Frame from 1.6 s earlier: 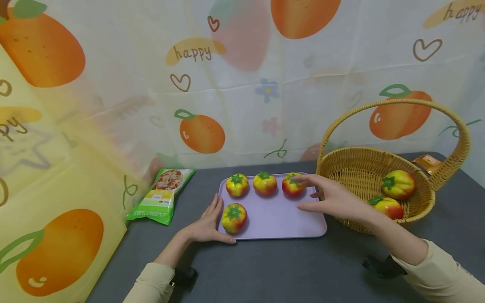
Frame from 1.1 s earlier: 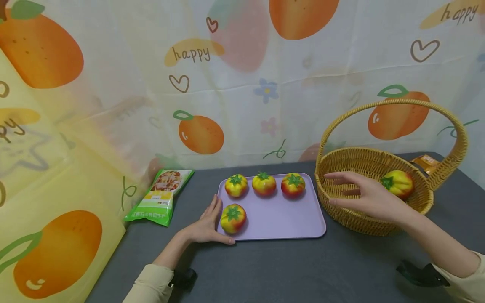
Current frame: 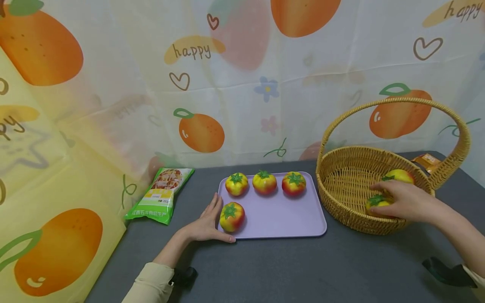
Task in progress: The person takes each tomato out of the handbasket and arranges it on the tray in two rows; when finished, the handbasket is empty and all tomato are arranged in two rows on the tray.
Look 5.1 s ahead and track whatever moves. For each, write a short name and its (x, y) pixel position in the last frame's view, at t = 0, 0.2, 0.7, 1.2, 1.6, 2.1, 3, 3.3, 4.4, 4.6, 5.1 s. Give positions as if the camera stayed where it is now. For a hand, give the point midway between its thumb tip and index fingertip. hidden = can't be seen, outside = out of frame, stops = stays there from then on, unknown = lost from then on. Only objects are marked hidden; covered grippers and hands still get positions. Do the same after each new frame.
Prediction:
yellow-red tomato: (383, 206) (382, 205) (378, 203) (365, 194) (354, 185) (334, 185) (301, 198) (292, 204) (270, 215) (267, 216) (265, 217)
right hand: (362, 199) (361, 203) (358, 201) (346, 190) (339, 180) (320, 180) (286, 195) (278, 199) (256, 212) (253, 213) (251, 213)

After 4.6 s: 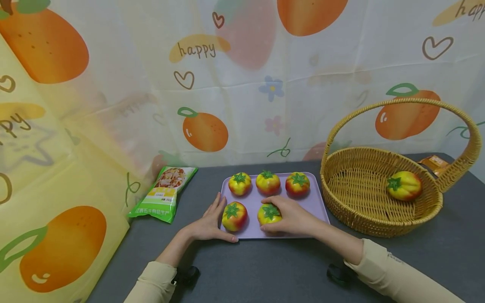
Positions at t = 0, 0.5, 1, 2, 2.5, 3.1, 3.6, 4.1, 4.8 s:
yellow-red tomato: (405, 186) (405, 186) (405, 186) (405, 186) (405, 186) (404, 186) (403, 185) (402, 186) (389, 185)
right hand: (256, 213) (255, 213) (262, 209) (306, 188) (329, 182) (358, 178) (380, 182) (384, 184) (374, 183)

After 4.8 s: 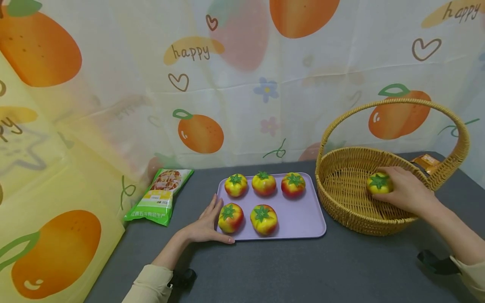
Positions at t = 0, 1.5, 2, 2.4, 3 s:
yellow-red tomato: (382, 184) (336, 184) (322, 192) (309, 204) (299, 216)
right hand: (368, 182) (328, 180) (312, 189) (299, 201) (288, 213)

